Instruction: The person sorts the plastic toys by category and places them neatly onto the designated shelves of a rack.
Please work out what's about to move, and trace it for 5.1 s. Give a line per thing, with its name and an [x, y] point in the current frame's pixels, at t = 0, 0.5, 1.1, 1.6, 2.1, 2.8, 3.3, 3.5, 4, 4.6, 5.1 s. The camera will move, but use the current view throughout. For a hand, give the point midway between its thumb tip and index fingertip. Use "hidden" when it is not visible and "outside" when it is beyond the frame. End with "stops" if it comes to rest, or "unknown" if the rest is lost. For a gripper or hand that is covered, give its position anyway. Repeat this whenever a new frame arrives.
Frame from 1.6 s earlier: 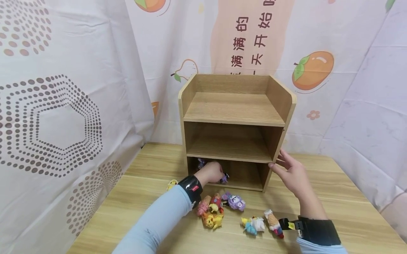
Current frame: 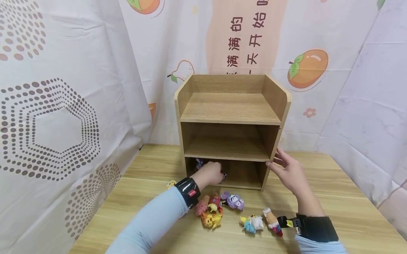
left hand: [225, 174] [227, 176] [225, 177] [223, 177] [223, 172] [225, 172] [229, 174] [229, 175] [224, 176] [214, 179] [216, 180]

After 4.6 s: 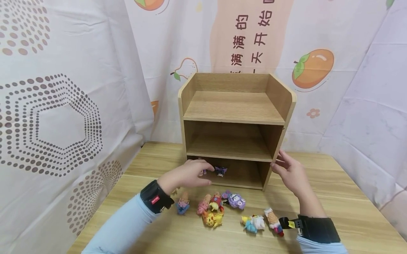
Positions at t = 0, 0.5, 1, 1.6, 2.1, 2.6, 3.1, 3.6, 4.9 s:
left hand: [216, 178] [218, 180] [223, 180] [228, 183] [230, 185] [235, 191] [236, 196] [237, 200] [236, 204]

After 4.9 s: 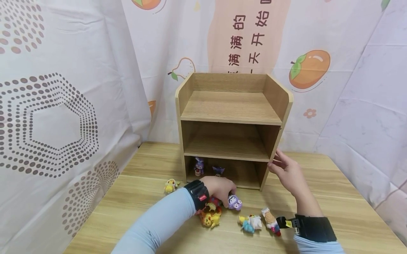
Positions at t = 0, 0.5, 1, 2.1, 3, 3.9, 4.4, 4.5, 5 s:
light purple bunny figurine: [234, 202] [235, 202] [235, 202] [237, 198] [239, 198] [239, 199] [238, 190] [237, 187] [237, 182]
left hand: [234, 204] [234, 204] [233, 200] [241, 196] [245, 198] [245, 200] [242, 190] [241, 187] [241, 181]

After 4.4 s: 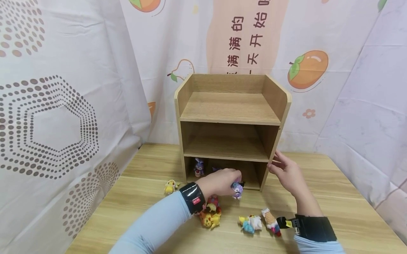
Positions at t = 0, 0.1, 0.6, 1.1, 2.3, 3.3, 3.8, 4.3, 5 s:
light purple bunny figurine: [237, 190] [237, 187] [237, 182] [239, 180] [245, 172] stops
left hand: [241, 190] [240, 187] [241, 181] [244, 179] [251, 170] stops

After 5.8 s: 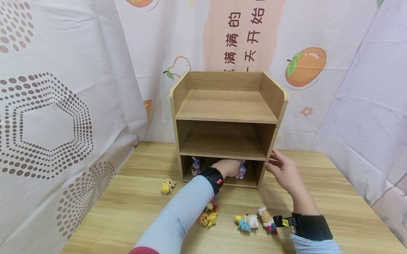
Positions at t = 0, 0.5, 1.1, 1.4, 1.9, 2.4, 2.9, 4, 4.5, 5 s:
left hand: [248, 167] [248, 168] [247, 168] [247, 166] [248, 165] [249, 165] [242, 166] [246, 168] [242, 166] [235, 169]

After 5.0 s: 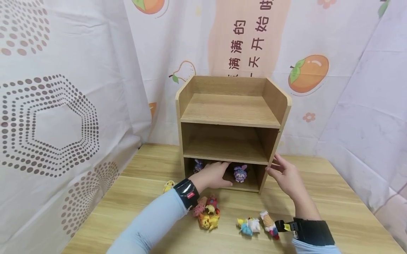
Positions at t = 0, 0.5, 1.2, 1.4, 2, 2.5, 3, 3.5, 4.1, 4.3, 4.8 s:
small yellow and white figurine: [169, 186] [169, 186] [169, 186] [169, 186] [169, 186] [169, 186] [170, 188] [170, 188] [170, 173] [170, 167] [176, 167]
left hand: [237, 173] [227, 181] [193, 170] [186, 169] [174, 170] [173, 178] [175, 185] [175, 187] [175, 174] [175, 170] [181, 168]

